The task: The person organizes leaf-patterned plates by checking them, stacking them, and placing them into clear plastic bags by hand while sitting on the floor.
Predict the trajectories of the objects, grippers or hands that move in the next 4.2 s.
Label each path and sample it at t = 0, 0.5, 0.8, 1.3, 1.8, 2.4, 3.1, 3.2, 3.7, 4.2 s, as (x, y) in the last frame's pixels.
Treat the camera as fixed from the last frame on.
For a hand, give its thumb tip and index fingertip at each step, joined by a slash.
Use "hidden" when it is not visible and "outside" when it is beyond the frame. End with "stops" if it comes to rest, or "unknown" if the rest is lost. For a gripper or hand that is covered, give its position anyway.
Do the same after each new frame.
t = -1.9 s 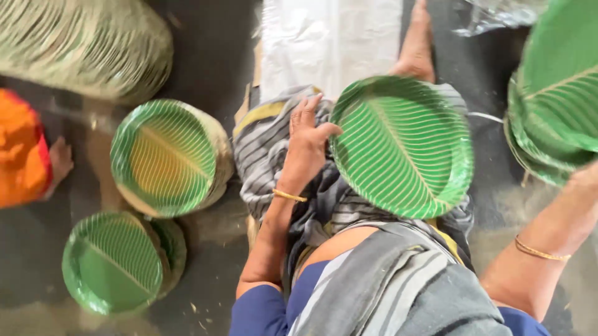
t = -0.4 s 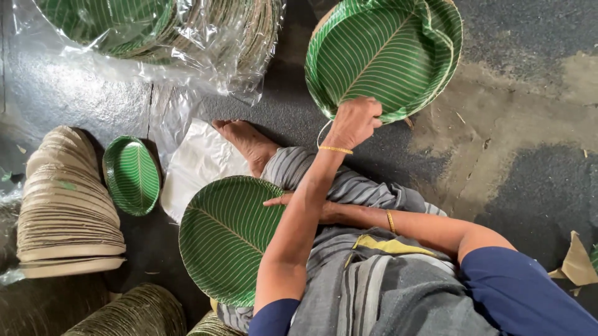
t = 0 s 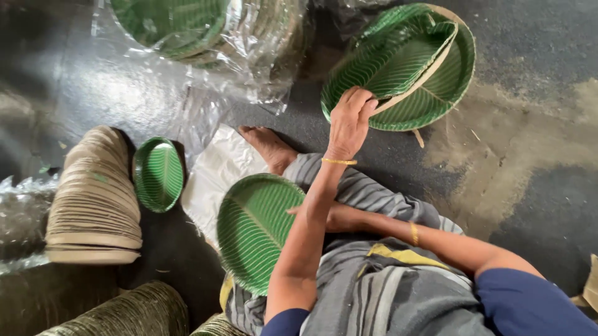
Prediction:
stack of green leaf-patterned plates: (262, 233) (258, 227) (258, 227) (258, 227) (255, 235) (281, 185) (275, 184) (276, 185) (269, 180) (273, 174)
green leaf plate with dented rim: (402, 63) (395, 65) (411, 81) (514, 49) (243, 150) (321, 152) (313, 157) (315, 159) (316, 146) (317, 145)
green leaf plate with crumpled edge: (416, 70) (409, 71) (361, 37) (372, 70) stops
left hand: (375, 103)/(371, 98) (381, 111)/(379, 109) (331, 87)/(332, 87) (375, 122)/(356, 91) (206, 213)/(183, 203) (269, 189)/(248, 171) (351, 172)/(317, 142) (346, 171)/(310, 142) (326, 160)/(289, 137) (267, 175)/(264, 171)
right hand: (309, 231)/(292, 210) (392, 112)/(401, 110) (449, 118)/(447, 111) (542, 116)/(576, 102) (307, 190)/(308, 178) (359, 160)/(344, 127) (340, 120)/(347, 114) (343, 122)/(353, 123) (348, 139)/(338, 115) (339, 146)/(329, 137)

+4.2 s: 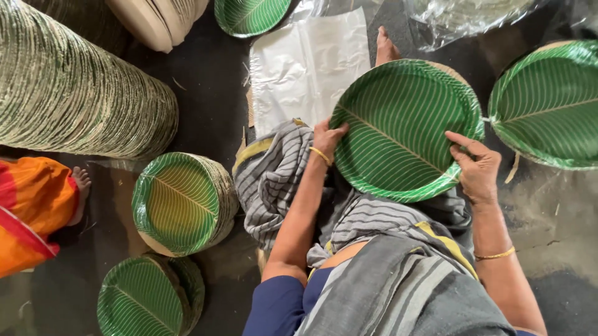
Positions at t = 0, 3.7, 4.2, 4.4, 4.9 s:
stack of green leaf-patterned plates: (406, 133) (343, 125) (350, 132) (355, 140) (358, 151)
green leaf plate with dented rim: (406, 131) outside stops
yellow-tinted green leaf plate: (176, 203) (169, 207) (132, 209) (230, 150) (362, 143)
left hand: (348, 124)/(348, 118) (216, 214)/(212, 219) (159, 244)/(161, 241) (247, 222)/(253, 223) (376, 222)/(374, 215)
right hand: (452, 148)/(452, 135) (436, 138)/(444, 142) (431, 155)/(433, 157) (432, 160)/(424, 151) (449, 157)/(443, 165)

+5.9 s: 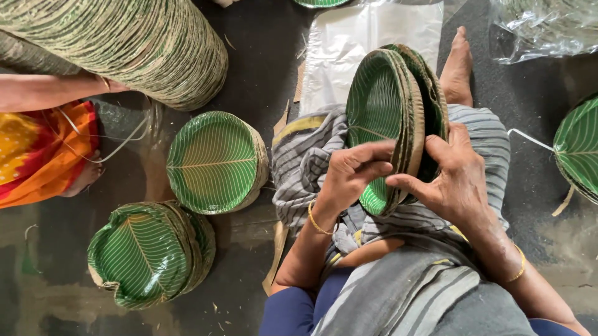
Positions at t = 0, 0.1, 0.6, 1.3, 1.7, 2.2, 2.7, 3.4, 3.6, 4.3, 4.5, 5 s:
stack of green leaf-patterned plates: (396, 126) (397, 126) (390, 129) (387, 132) (389, 133) (388, 133) (389, 135) (381, 138) (387, 131) (484, 136) (480, 140) (476, 146)
left hand: (388, 167)/(392, 147) (379, 165)/(382, 140) (375, 171)/(381, 149) (390, 176)/(387, 148) (387, 170)/(392, 149) (360, 162)/(356, 140) (395, 168)/(397, 150) (306, 154)/(303, 130) (405, 196)/(385, 143) (385, 159)/(405, 153) (406, 110)/(399, 88) (418, 127)/(419, 124)
right hand: (389, 181)/(418, 149) (392, 178)/(418, 148) (380, 187)/(406, 151) (380, 195)/(405, 157) (386, 194)/(411, 163) (388, 189)/(411, 164) (394, 188)/(414, 170) (415, 162)/(423, 163) (402, 169)/(414, 167) (544, 168)/(535, 152) (543, 166)/(560, 135) (515, 173)/(572, 135)

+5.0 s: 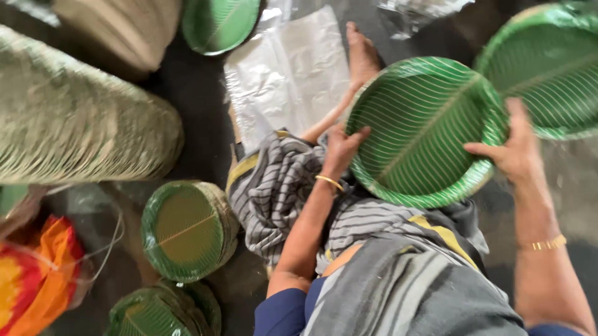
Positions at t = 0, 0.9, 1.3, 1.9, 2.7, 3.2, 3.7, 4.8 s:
stack of green leaf-patterned plates: (426, 133) (401, 127) (394, 121) (415, 125) (437, 156) (446, 168) stops
clear plastic bag: hidden (314, 79) (310, 75) (305, 77) (330, 88) (401, 125) (408, 127) (337, 148)
left hand: (368, 130)/(370, 126) (354, 101)/(347, 89) (351, 91)/(348, 86) (353, 99)/(350, 91) (359, 121)/(359, 118) (420, 179)/(410, 161) (420, 183)/(409, 162) (239, 122)/(239, 119)
right hand: (470, 147)/(509, 96) (398, 142)/(422, 101) (395, 139)/(418, 99) (392, 143)/(412, 102) (395, 136)/(406, 104) (431, 149)/(428, 146) (434, 156)/(434, 153) (447, 148)/(448, 151)

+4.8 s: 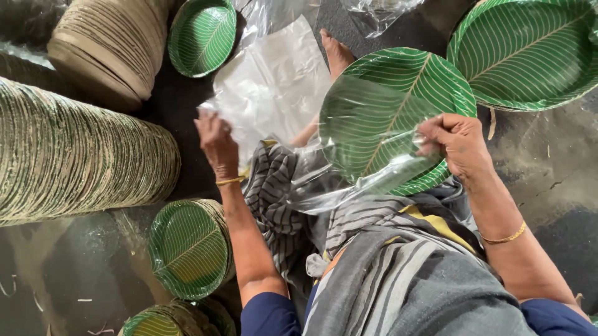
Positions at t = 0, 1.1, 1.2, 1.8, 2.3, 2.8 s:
clear plastic bag: (322, 140) (346, 151) (347, 153) (323, 138) (345, 124) (363, 18)
left hand: (227, 126)/(227, 123) (390, 159)/(384, 159) (378, 150)/(378, 152) (367, 135)/(363, 115) (302, 173)/(332, 159) (274, 85)/(262, 57)
right hand: (424, 127)/(427, 130) (396, 145)/(392, 152) (399, 143)/(395, 150) (371, 150)/(371, 91) (424, 105)/(399, 99) (445, 52)/(463, 34)

